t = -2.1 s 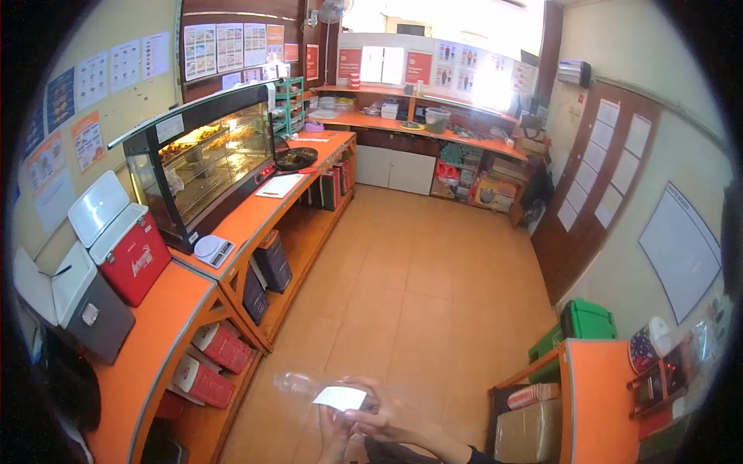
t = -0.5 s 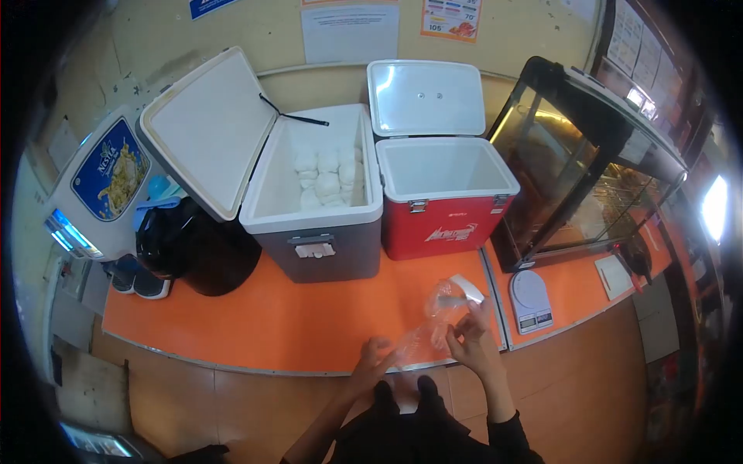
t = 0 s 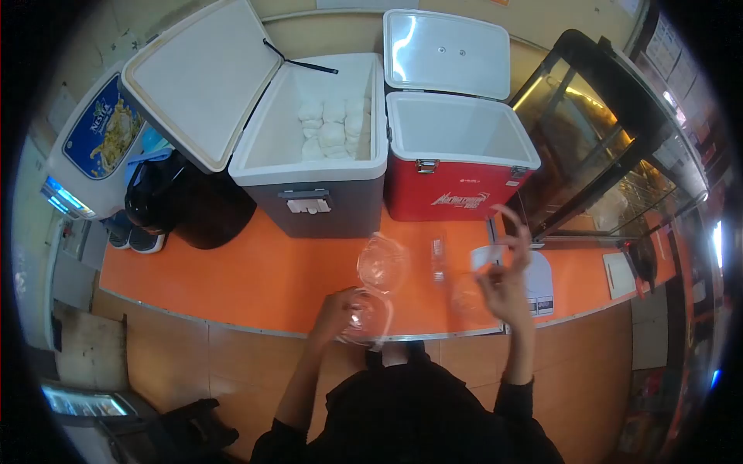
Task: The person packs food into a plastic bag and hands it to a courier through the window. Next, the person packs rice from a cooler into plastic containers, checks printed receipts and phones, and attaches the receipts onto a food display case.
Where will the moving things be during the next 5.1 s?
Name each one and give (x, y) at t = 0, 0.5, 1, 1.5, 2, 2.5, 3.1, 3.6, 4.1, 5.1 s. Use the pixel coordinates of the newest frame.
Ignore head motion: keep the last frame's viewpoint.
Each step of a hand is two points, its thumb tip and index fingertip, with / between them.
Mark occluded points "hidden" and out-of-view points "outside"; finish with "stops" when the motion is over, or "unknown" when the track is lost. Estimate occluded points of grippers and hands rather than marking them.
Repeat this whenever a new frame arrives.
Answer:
clear plastic clamshell container: (374, 290) (370, 290) (371, 299) (425, 286) (457, 287) (387, 285) (406, 271) stops
clear plastic clamshell container: (462, 284) (453, 263) (472, 268) (472, 268) (472, 268) (472, 268) (453, 284) (444, 286) (435, 285) (349, 276)
white sticker label: hidden (461, 275) (473, 274) (449, 287) (439, 300) (366, 269) stops
white sticker label: (485, 255) (470, 241) (456, 228) (442, 216) (418, 231) (450, 241) (482, 251) (472, 272) (442, 287) (339, 273)
left hand: (356, 303)/(368, 293) (357, 310)/(352, 301) (348, 281)/(344, 279) (377, 295)/(374, 305) (390, 307)/(385, 318) (351, 286)/(350, 293) (427, 277)/(426, 277) (433, 288)/(438, 283) (444, 291)/(444, 290) (275, 293)/(285, 282)
right hand: (480, 276)/(520, 230) (456, 295)/(456, 279) (471, 281)/(507, 261) (430, 278)/(473, 224) (416, 285)/(462, 234) (475, 275)/(492, 244) (477, 285)/(504, 258) (517, 276)/(525, 256) (464, 287)/(474, 266) (326, 113)/(319, 108)

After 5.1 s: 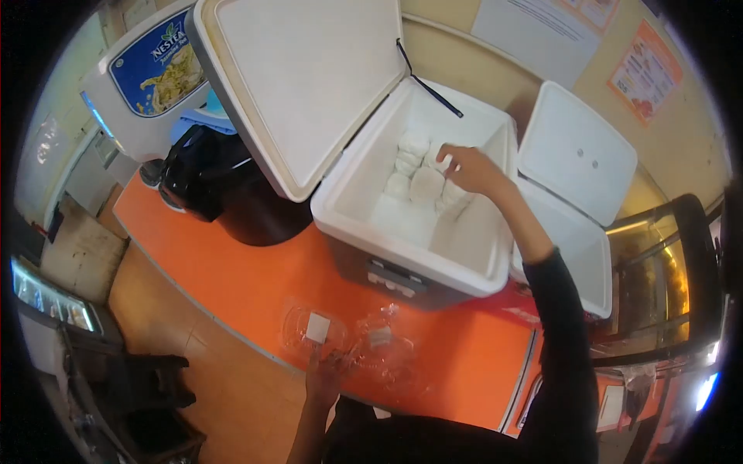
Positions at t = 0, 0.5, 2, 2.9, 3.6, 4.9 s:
clear plastic clamshell container: (323, 339) (323, 339) (309, 318) (307, 349) (329, 350) (393, 370)
clear plastic clamshell container: (389, 354) (389, 354) (389, 354) (389, 354) (395, 356) (449, 400)
white sticker label: (317, 328) (317, 328) (317, 328) (317, 328) (329, 348) (382, 354)
white sticker label: (380, 338) (380, 338) (380, 338) (380, 338) (379, 335) (448, 392)
wrapped white rice portion: hidden hidden (336, 340) (336, 340) (335, 357) (408, 383)
wrapped white rice portion: hidden hidden (418, 178) (414, 367) (406, 376) (440, 396)
left hand: (312, 349)/(327, 339) (300, 327)/(319, 311) (312, 318)/(301, 291) (327, 363)/(297, 342) (341, 365)/(325, 346) (412, 367)/(414, 361)
right hand: (450, 177)/(443, 165) (397, 201)/(399, 174) (420, 191)/(411, 166) (409, 387)/(425, 351) (396, 328)/(400, 314) (451, 395)/(454, 387)

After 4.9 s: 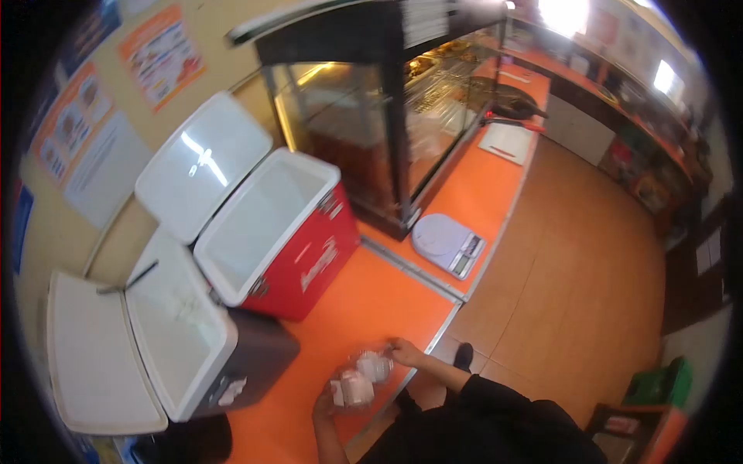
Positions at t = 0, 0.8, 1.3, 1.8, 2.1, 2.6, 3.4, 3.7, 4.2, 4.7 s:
clear plastic clamshell container: (353, 390) (547, 232) (585, 137) (582, 103) (551, 87) (526, 90) (527, 67) (531, 62) stops
clear plastic clamshell container: (375, 365) (577, 196) (594, 114) (586, 85) (564, 70) (538, 61) stops
white sticker label: (337, 393) (534, 232) (581, 137) (558, 100) (549, 87) (525, 91) (529, 68) (535, 63) stops
white sticker label: (369, 362) (561, 206) (588, 123) (583, 92) (562, 76) (536, 70) (539, 67) (540, 66) hidden hidden
wrapped white rice portion: (356, 389) (549, 232) (586, 135) (583, 101) (551, 86) (527, 89) (528, 64) (531, 60) stops
wrapped white rice portion: (375, 367) (560, 213) (589, 130) (583, 97) (562, 80) (537, 72) (535, 66) hidden hidden hidden
small metal stapler: hidden (527, 74) (527, 74) (527, 74) (527, 74) (527, 74) (526, 60) (525, 49) stops
left hand: (334, 385)/(338, 376) (540, 217)/(535, 219) (582, 126)/(577, 131) (580, 97)/(577, 100) (549, 84)/(544, 86) (523, 87)/(518, 91) (531, 66)/(524, 68) (534, 61)/(524, 61) stops
right hand: (381, 355)/(378, 347) (561, 229)/(556, 218) (590, 133)/(584, 137) (584, 101)/(579, 104) (562, 84)/(558, 87) (534, 79)/(530, 81) (525, 60)/(525, 62) (522, 48)/(523, 50) stops

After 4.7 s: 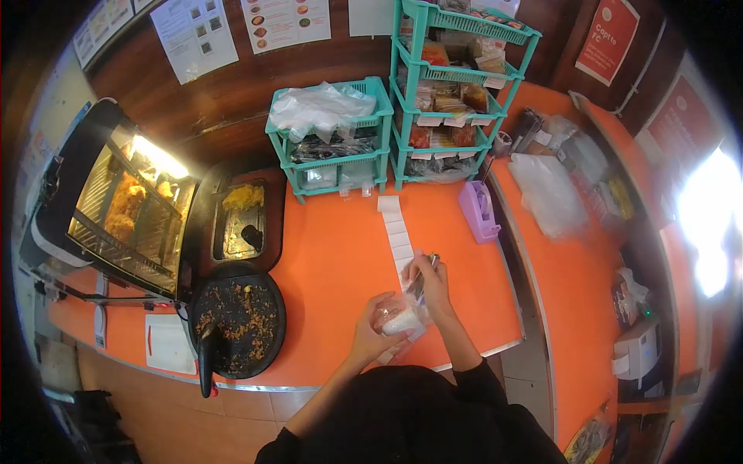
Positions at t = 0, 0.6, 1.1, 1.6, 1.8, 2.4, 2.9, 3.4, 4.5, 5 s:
clear plastic clamshell container: (401, 319) (351, 278) (340, 284) stops
clear plastic clamshell container: (390, 353) (380, 342) (390, 340) (405, 346) (419, 352) (443, 359) (437, 350) (443, 359) (439, 346) (388, 324)
white sticker label: (402, 322) (351, 274) (338, 278) stops
white sticker label: hidden hidden (390, 343) (405, 353) (416, 357) (442, 367) (433, 353) (445, 367) (442, 346) (384, 321)
wrapped white rice portion: (398, 318) (352, 280) (340, 286) stops
wrapped white rice portion: hidden (385, 338) (388, 339) (402, 344) (415, 349) (440, 355) (435, 347) (441, 356) (440, 345) (388, 324)
small metal stapler: (423, 276) (390, 344) (417, 331) (429, 339) (442, 327) (443, 323) (462, 331) (445, 322) (473, 297) (462, 295)
left hand: (410, 333)/(394, 296) (346, 272)/(347, 268) (382, 330)/(364, 317) (396, 345)/(386, 330) (406, 350)/(402, 331) (434, 366)/(430, 338) (428, 353)/(425, 330) (437, 364)/(432, 334) (436, 353)/(424, 324) (376, 332)/(361, 322)
right hand: (420, 249)/(417, 275) (376, 358)/(389, 337) (401, 336)/(414, 327) (419, 337)/(421, 335) (431, 330)/(433, 323) (436, 331)/(439, 325) (453, 337)/(456, 335) (436, 332)/(441, 321) (471, 277)/(467, 295) (490, 268)/(496, 260)

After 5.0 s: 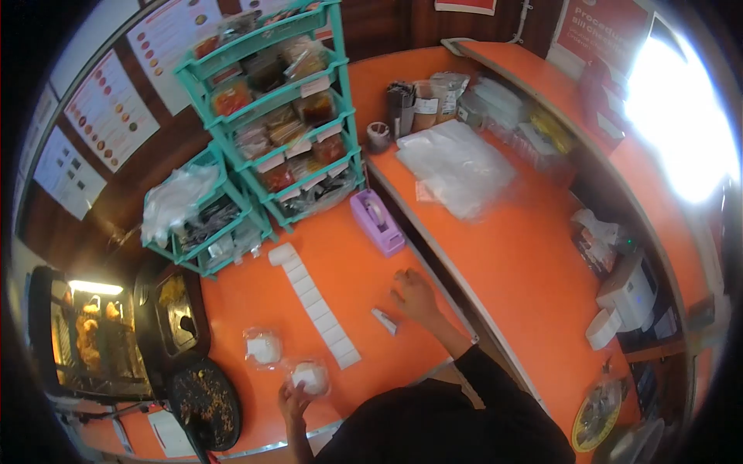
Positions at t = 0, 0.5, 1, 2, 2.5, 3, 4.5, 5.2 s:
long printed paper receipt: hidden hidden (657, 322) (661, 323) (648, 346) (642, 372) (579, 397) (578, 397)
strip of printed order labels: (602, 328) (602, 328) (594, 353) (599, 345) stops
left hand: (303, 388)/(292, 379) (342, 343)/(321, 337) (455, 343)/(458, 335) (609, 378)/(613, 374) (627, 369)/(641, 355) (640, 357)/(634, 360) (574, 409)/(577, 390) (573, 408)/(573, 390)
right hand: (395, 289)/(400, 277) (585, 282)/(584, 285) (581, 379)/(597, 380) (664, 309)/(663, 310) (639, 353)/(633, 356) (642, 375)/(654, 362) (641, 362)/(646, 355) (640, 357)/(645, 348)

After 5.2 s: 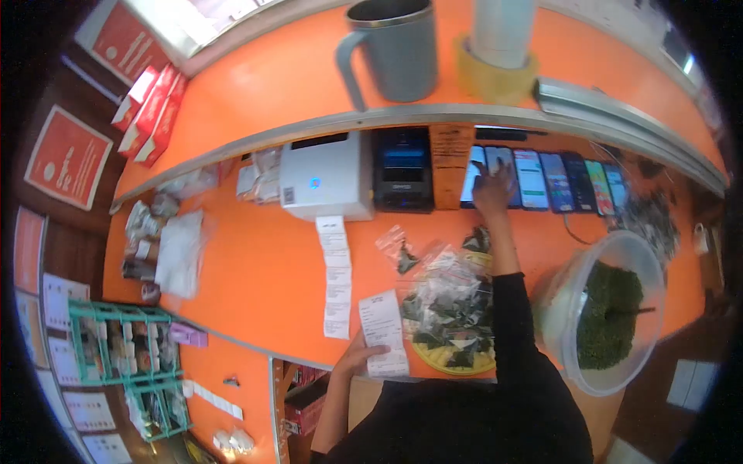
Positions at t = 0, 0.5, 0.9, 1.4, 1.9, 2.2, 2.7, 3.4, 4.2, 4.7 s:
long printed paper receipt: (383, 334) (385, 337) (383, 354) (397, 334) (373, 335) (312, 342) (187, 438) hidden hidden hidden
left hand: (388, 350)/(384, 323) (390, 352)/(381, 319) (392, 371)/(389, 336) (399, 385)/(399, 351) (375, 389)/(366, 355) (341, 401)/(327, 368) outside/(218, 454) unknown
right hand: (480, 178)/(476, 161) (475, 217)/(477, 210) (387, 321)/(382, 291) (406, 283)/(395, 274) (379, 261)/(364, 249) (286, 271)/(269, 255) (157, 414)/(134, 396) unknown

